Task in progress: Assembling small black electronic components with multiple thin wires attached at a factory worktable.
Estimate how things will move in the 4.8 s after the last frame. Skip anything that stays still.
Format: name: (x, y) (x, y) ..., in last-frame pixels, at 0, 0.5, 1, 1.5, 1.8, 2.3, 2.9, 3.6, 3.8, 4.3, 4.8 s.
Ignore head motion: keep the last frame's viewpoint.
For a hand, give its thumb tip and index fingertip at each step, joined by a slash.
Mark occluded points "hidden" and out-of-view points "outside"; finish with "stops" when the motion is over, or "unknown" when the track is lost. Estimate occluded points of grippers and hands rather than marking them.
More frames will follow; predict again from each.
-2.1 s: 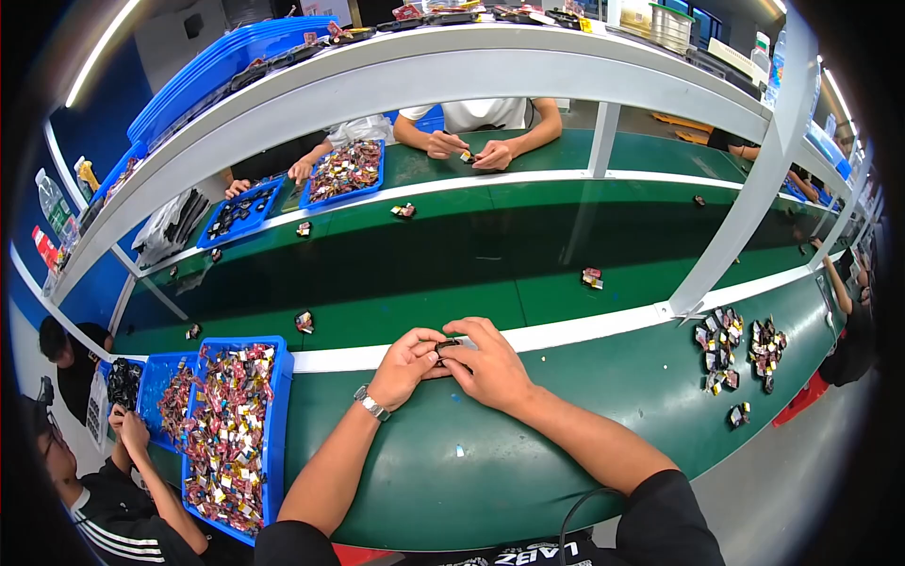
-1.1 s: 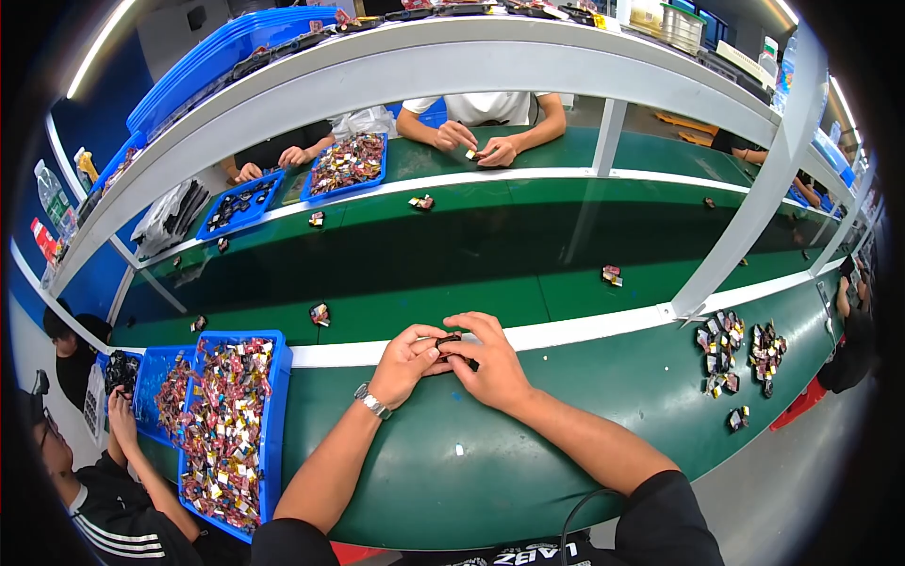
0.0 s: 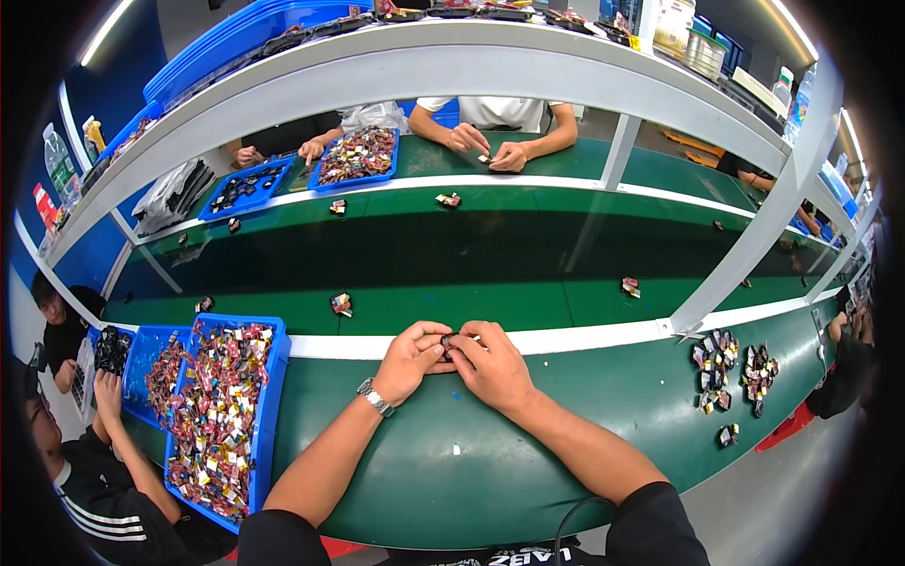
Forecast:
small black wired component: (450, 347) (451, 349) (455, 355) (506, 292) (541, 287) stops
small black wired component: (341, 303) (341, 303) (341, 303) (341, 303) (341, 303) (271, 338) (341, 365) (443, 373) (437, 378) (441, 369) (444, 370)
left hand: (443, 345)/(449, 331) (444, 346)/(452, 336) (449, 346)/(453, 338) (448, 341)/(450, 345) (478, 376)/(475, 378) (485, 380)/(481, 383) (454, 336)/(460, 339) (444, 388)/(452, 370) (444, 389)/(454, 370) (445, 392)/(449, 367) (450, 393)/(453, 367)
right hand: (455, 353)/(456, 343) (457, 351)/(459, 343) (458, 344)/(461, 332) (509, 281)/(512, 278) (417, 298)/(432, 278) (401, 308)/(405, 286) (472, 362)/(472, 325) (469, 394)/(466, 382) (466, 392)/(461, 383) (465, 392)/(457, 373) (464, 391)/(464, 381)

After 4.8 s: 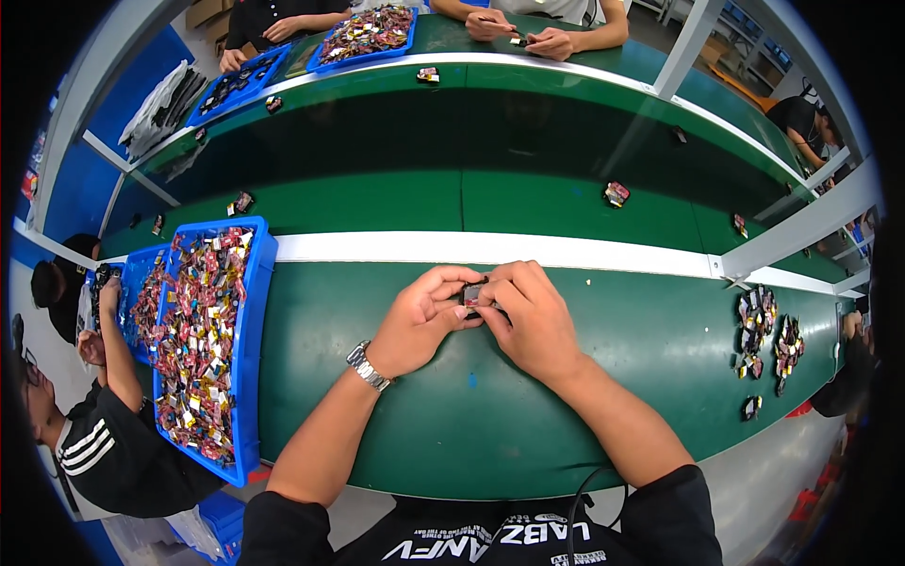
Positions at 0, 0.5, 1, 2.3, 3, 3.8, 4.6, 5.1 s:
left hand: (469, 309)/(475, 275) (467, 311)/(476, 280) (458, 307)/(473, 284) (446, 299)/(458, 280) (444, 298)/(448, 280) (453, 297)/(459, 274) stops
right hand: (487, 307)/(488, 296) (484, 313)/(479, 302) (480, 314)/(481, 303) (468, 317)/(459, 300) (463, 318)/(453, 297) (476, 305)/(473, 294) stops

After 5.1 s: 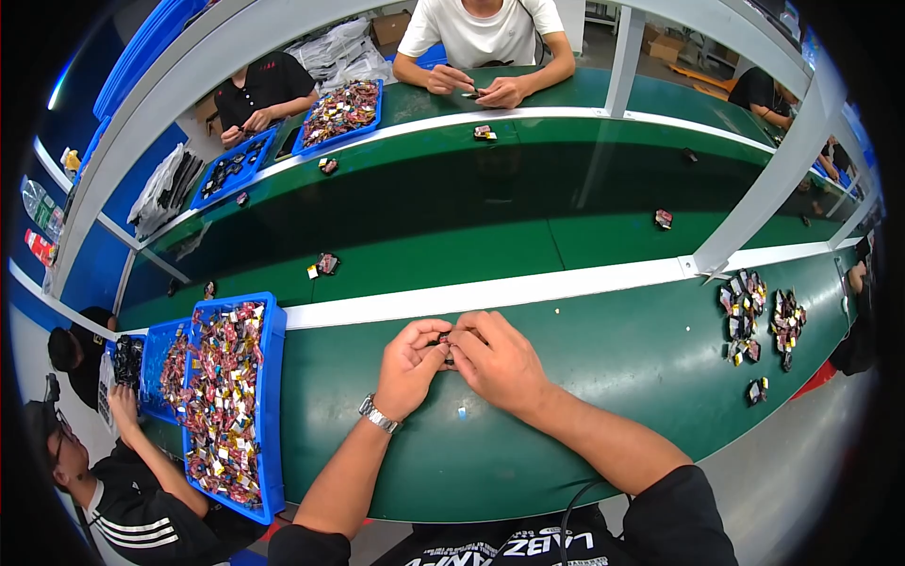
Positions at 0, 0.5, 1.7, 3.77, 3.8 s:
small black wired component: (445, 350) (448, 349) (452, 347) (520, 238) (520, 238)
small black wired component: (325, 265) (325, 265) (325, 265) (435, 341) (434, 341)

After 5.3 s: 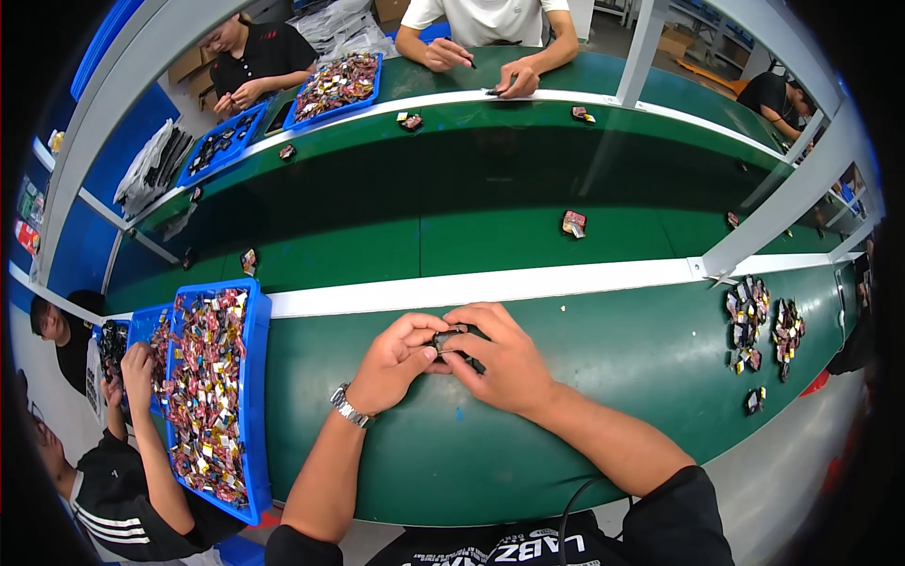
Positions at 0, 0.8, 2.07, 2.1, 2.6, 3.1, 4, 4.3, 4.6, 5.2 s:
small black wired component: (447, 344) (444, 339) (442, 339) (442, 338) (442, 340) (442, 345) (446, 352) (445, 346) (524, 231) (547, 238)
left hand: (433, 350)/(444, 325) (429, 342)/(438, 322) (426, 335)/(433, 314) (426, 336)/(434, 315) (432, 338)/(441, 317) (439, 340)/(445, 320) (438, 342)/(442, 324) (436, 342)/(436, 316) (444, 343)/(449, 338) (484, 400)/(495, 371)
right hand: (453, 358)/(453, 347) (447, 356)/(436, 343) (452, 349)/(444, 334) (452, 348)/(445, 335) (453, 344)/(447, 332) (453, 344)/(449, 332) (452, 344)/(452, 331) (458, 331)/(457, 322) (529, 220)/(532, 211) (418, 474)/(369, 433)

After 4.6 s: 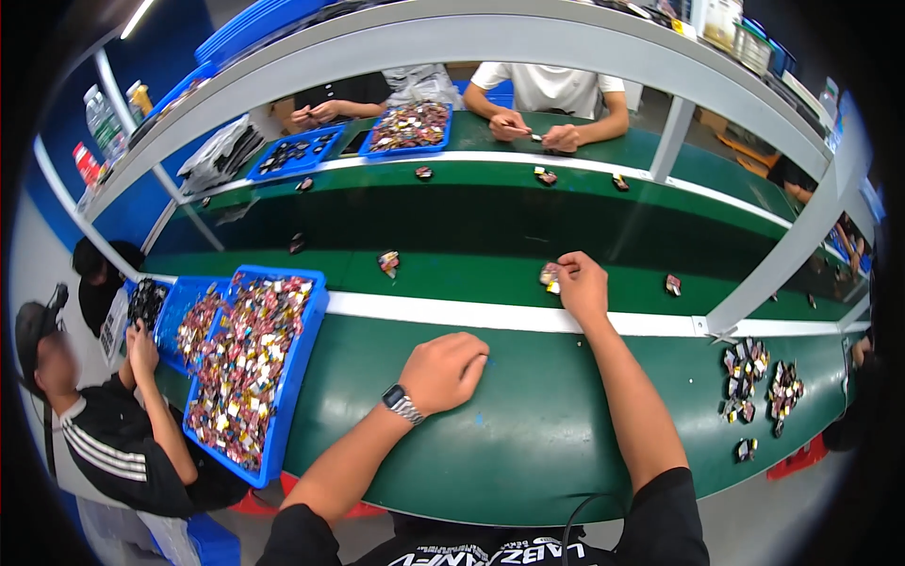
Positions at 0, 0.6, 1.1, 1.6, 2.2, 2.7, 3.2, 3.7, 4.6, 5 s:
small black wired component: (553, 277) (655, 275) stops
small black wired component: (389, 263) (389, 263) (389, 263) (410, 261) (474, 358) (475, 344) (477, 349) stops
left hand: (474, 357)/(478, 354) (499, 413)/(512, 389) (449, 343)/(448, 338) (427, 318)/(428, 319) (474, 351)/(488, 338) (470, 363)/(483, 339) (474, 368)/(489, 344) (471, 365)/(489, 347) (468, 361)/(482, 344) (477, 364)/(487, 344)
right hand: (558, 270)/(561, 264) (437, 452)/(408, 403) (466, 321)/(474, 295) (416, 270)/(437, 244) (492, 378)/(495, 356) (491, 370)/(485, 358) stops

